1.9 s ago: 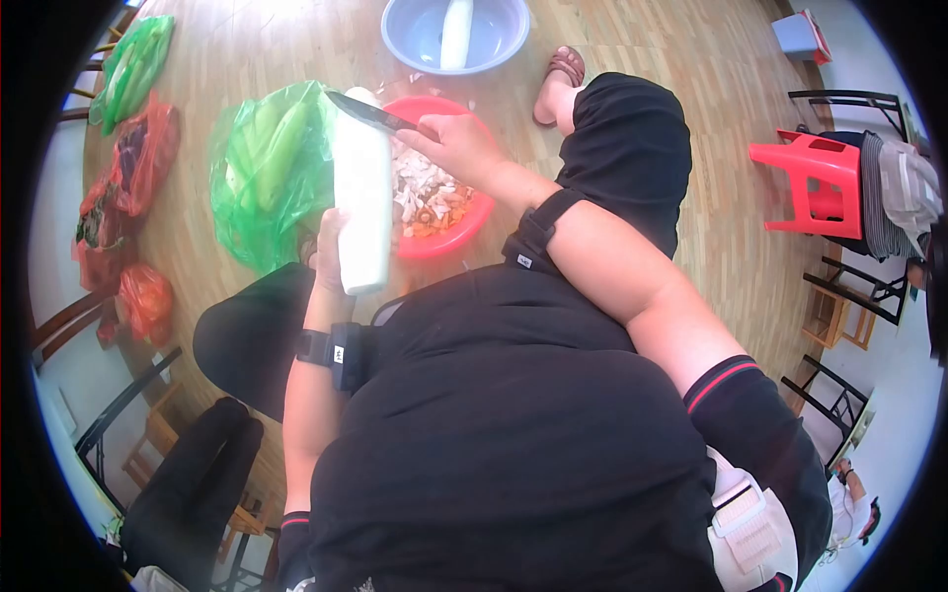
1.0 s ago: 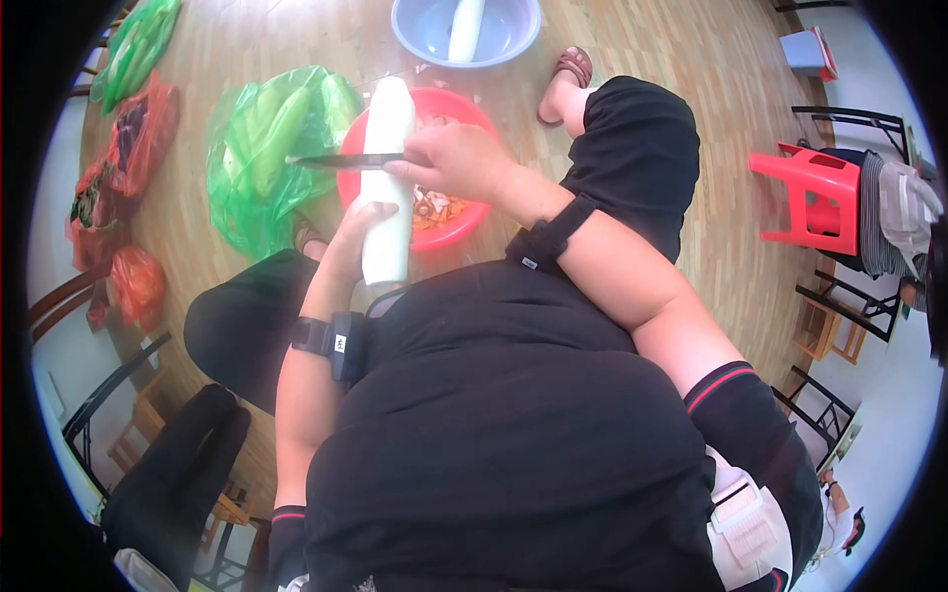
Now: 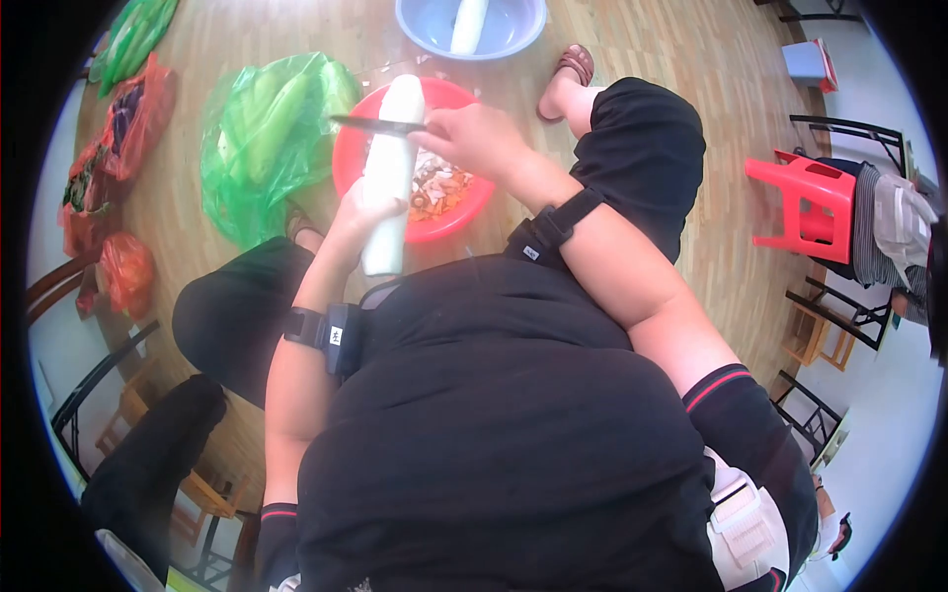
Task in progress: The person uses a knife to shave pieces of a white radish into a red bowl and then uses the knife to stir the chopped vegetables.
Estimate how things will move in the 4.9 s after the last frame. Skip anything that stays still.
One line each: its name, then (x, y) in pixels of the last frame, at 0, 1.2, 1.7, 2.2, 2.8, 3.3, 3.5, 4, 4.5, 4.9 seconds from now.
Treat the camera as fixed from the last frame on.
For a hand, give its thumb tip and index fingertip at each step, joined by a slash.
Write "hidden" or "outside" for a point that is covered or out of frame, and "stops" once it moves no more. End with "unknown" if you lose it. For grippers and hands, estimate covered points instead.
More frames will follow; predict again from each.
peeled white radish: (390, 173) (385, 177) (400, 149) (406, 168) (368, 164) (365, 168) (375, 169) (376, 175) stops
kitchen knife with brown handle: (394, 127) (431, 96) (437, 58) (431, 55) (443, 65) (383, 132) (407, 102) (410, 111) (409, 121) (440, 100)
left hand: (398, 200)/(396, 183) (399, 205)/(394, 197) (401, 208)/(370, 161) (422, 214)/(397, 171) (383, 189)/(388, 173) (372, 184)/(383, 176) (382, 190)/(390, 178) (392, 199)/(389, 182) (397, 214)/(375, 186) (399, 217)/(368, 193)
right hand: (415, 139)/(447, 141) (438, 119)/(456, 122) (441, 80)/(427, 97) (436, 90)/(423, 101) (451, 81)/(449, 96) (406, 145)/(404, 142) (429, 118)/(426, 114) (430, 124)/(431, 120) (423, 132)/(426, 128) (452, 111)/(464, 121)

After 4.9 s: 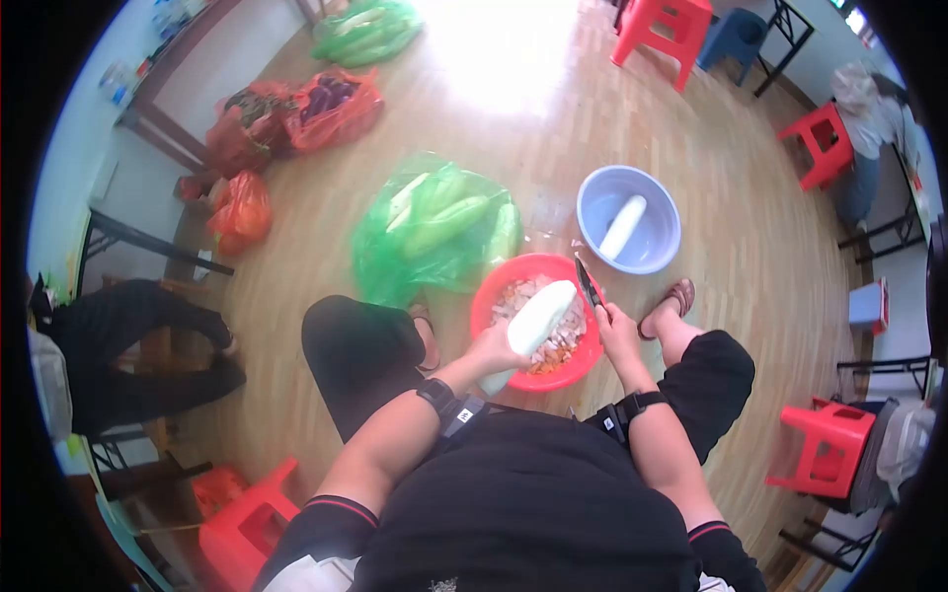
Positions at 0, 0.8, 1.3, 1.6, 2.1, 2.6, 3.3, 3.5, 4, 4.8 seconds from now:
peeled white radish: (529, 329) (529, 333) (532, 333) (529, 330) (534, 333) (543, 327) (550, 340) (547, 344) (524, 331) (526, 333)
kitchen knife with brown handle: (592, 293) (573, 300) (579, 304) (570, 300) (581, 299) (595, 305) (610, 299) (605, 296) (604, 292) (572, 300)
left hand: (529, 362)/(512, 331) (522, 366)/(508, 334) (520, 364)/(511, 332) (518, 362)/(511, 330) (520, 360)/(515, 329) (521, 360)/(524, 324) (540, 376)/(543, 339) (539, 389)/(549, 357) (528, 362)/(524, 336) (531, 361)/(525, 343)
right hand: (598, 306)/(599, 316) (581, 313)/(588, 322) (585, 315)/(590, 326) (578, 314)/(583, 326) (589, 310)/(596, 324) (593, 318)/(590, 330) (594, 296)/(586, 300) (591, 297)/(579, 301) (592, 300)/(591, 301) (579, 316)/(588, 322)

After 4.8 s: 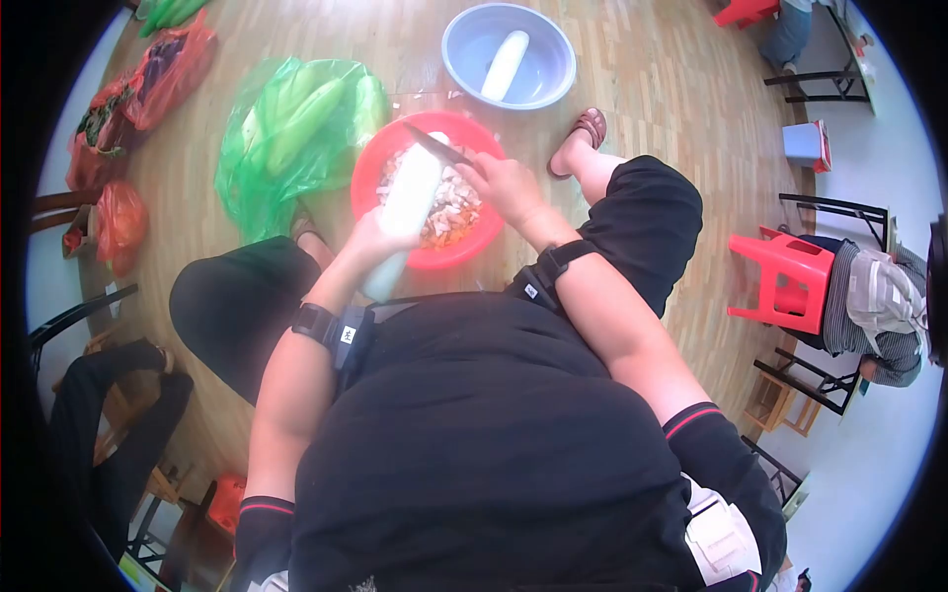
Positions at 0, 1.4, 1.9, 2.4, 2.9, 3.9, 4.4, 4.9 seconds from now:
peeled white radish: (404, 209) (404, 206) (406, 207) (411, 199) (408, 203) (406, 208) (406, 207) (422, 217)
kitchen knife with brown handle: (447, 154) (416, 190) (442, 161) (476, 144) (470, 138) (459, 134) (466, 127) (496, 154)
left hand: (418, 240)/(408, 220) (403, 249)/(377, 218) (406, 249)/(382, 216) (412, 246)/(393, 212) (416, 241)/(401, 206) (410, 230)/(420, 221) (401, 227)/(421, 222) (416, 247)/(428, 230)
right hand: (459, 170)/(475, 174) (435, 203)/(456, 204) (458, 176)/(475, 183) (484, 161)/(498, 170) (478, 157)/(494, 167) (469, 155)/(480, 165) (469, 148)/(475, 170) (499, 140)/(487, 165)

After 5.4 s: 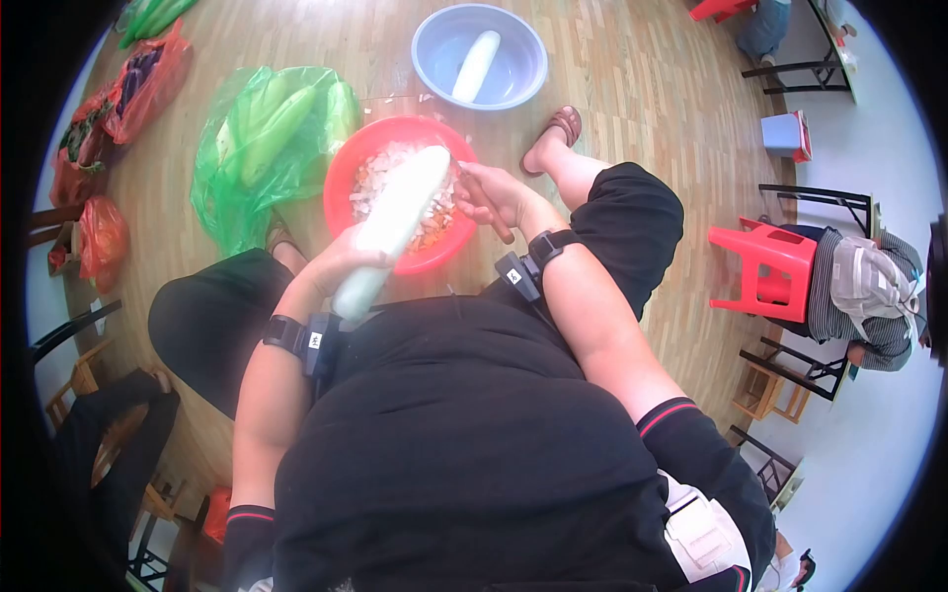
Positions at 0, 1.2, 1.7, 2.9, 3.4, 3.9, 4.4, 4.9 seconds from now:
peeled white radish: (390, 229) (390, 228) (372, 216) (386, 227) (368, 217) (363, 214) (376, 200) (378, 206)
kitchen knife with brown handle: (477, 192) (482, 205) (473, 201) (444, 165) (444, 172) (462, 171) (486, 137) (467, 154)
left hand: (388, 258)/(396, 237) (389, 261)/(391, 232) (383, 242)/(377, 222) (393, 257)/(389, 231) (380, 241)/(375, 221) (378, 238)/(370, 221) (368, 249)/(361, 209) (367, 254)/(360, 207)
right hand: (461, 161)/(464, 194) (464, 172)/(461, 208) (460, 181)/(461, 216) (448, 186)/(448, 168) (452, 197)/(448, 180) (482, 196)/(473, 185) (501, 155)/(504, 165) (485, 167)/(491, 184)

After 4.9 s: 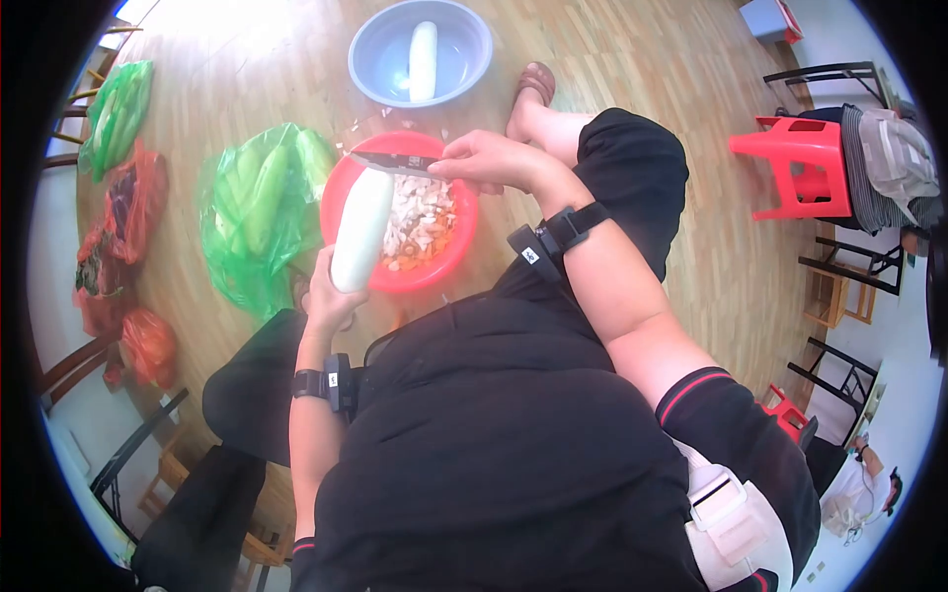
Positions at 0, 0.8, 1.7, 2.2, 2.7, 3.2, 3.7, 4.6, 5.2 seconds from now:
peeled white radish: (360, 240) (349, 238) (358, 238) (359, 237) (339, 235) (333, 234) (336, 225) (353, 216) (347, 180)
kitchen knife with brown handle: (412, 164) (414, 157) (400, 161) (399, 169) (423, 202) (443, 194) (413, 163) (383, 163) (384, 123)
left hand: (365, 288)/(345, 247) (361, 289)/(343, 248) (372, 294)/(359, 250) (373, 305)/(374, 259) (355, 285)/(352, 249) (351, 273)/(345, 246) (346, 240)/(353, 237) (381, 242)/(368, 215) (390, 236)/(359, 181)
right hand: (433, 170)/(450, 182) (425, 163)/(443, 181) (409, 172)/(419, 190) (409, 183)/(416, 196) (439, 212)/(451, 214) (453, 211)/(457, 211) (427, 179)/(437, 191) (373, 202)/(381, 180) (374, 176)/(379, 160)

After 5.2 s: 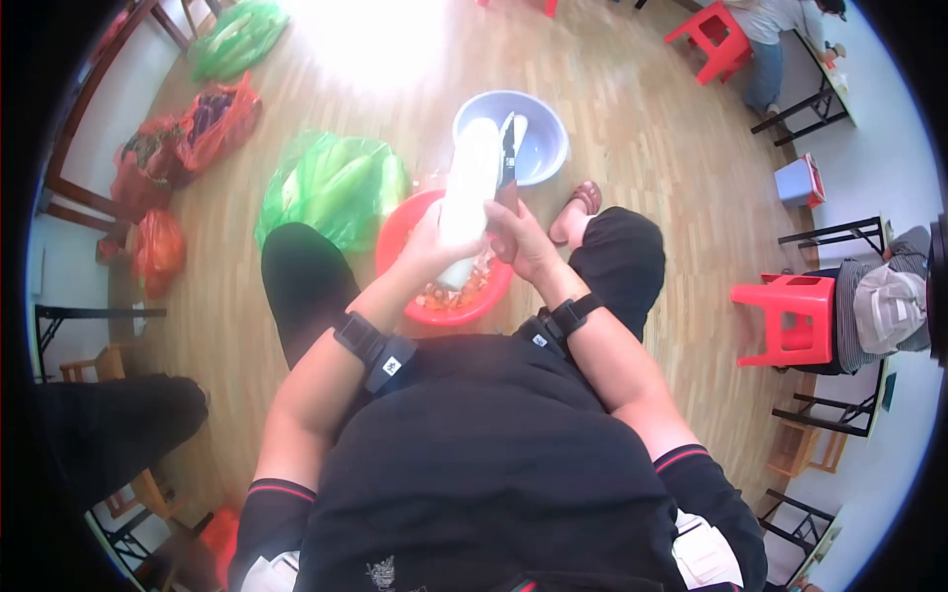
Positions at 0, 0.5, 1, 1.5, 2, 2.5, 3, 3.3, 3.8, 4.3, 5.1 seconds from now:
peeled white radish: (468, 195) (438, 188) (397, 226) (414, 248) (417, 254) (415, 255) (415, 257) (418, 257) (421, 258) (419, 252) (418, 249)
kitchen knife with brown handle: (508, 172) (522, 142) (467, 176) (420, 223) (429, 221) (452, 207) (458, 208) (429, 236) (427, 239) (442, 218) (428, 231)
left hand: (484, 246)/(471, 202) (449, 212)/(456, 199) (414, 232)/(415, 209) (434, 268)/(413, 234) (438, 273)/(410, 242) (429, 275)/(408, 246) (429, 276)/(405, 251) (432, 275)/(406, 249) (436, 278)/(407, 251) (434, 272)/(406, 247) (436, 251)/(432, 233)
right hand: (489, 202)/(489, 196) (517, 183)/(513, 180) (475, 206)/(479, 200) (439, 236)/(456, 240) (447, 235)/(461, 238) (465, 224)/(478, 230) (471, 221)/(485, 228) (448, 246)/(462, 246) (445, 249)/(460, 247) (459, 234)/(476, 239) (447, 240)/(467, 243)

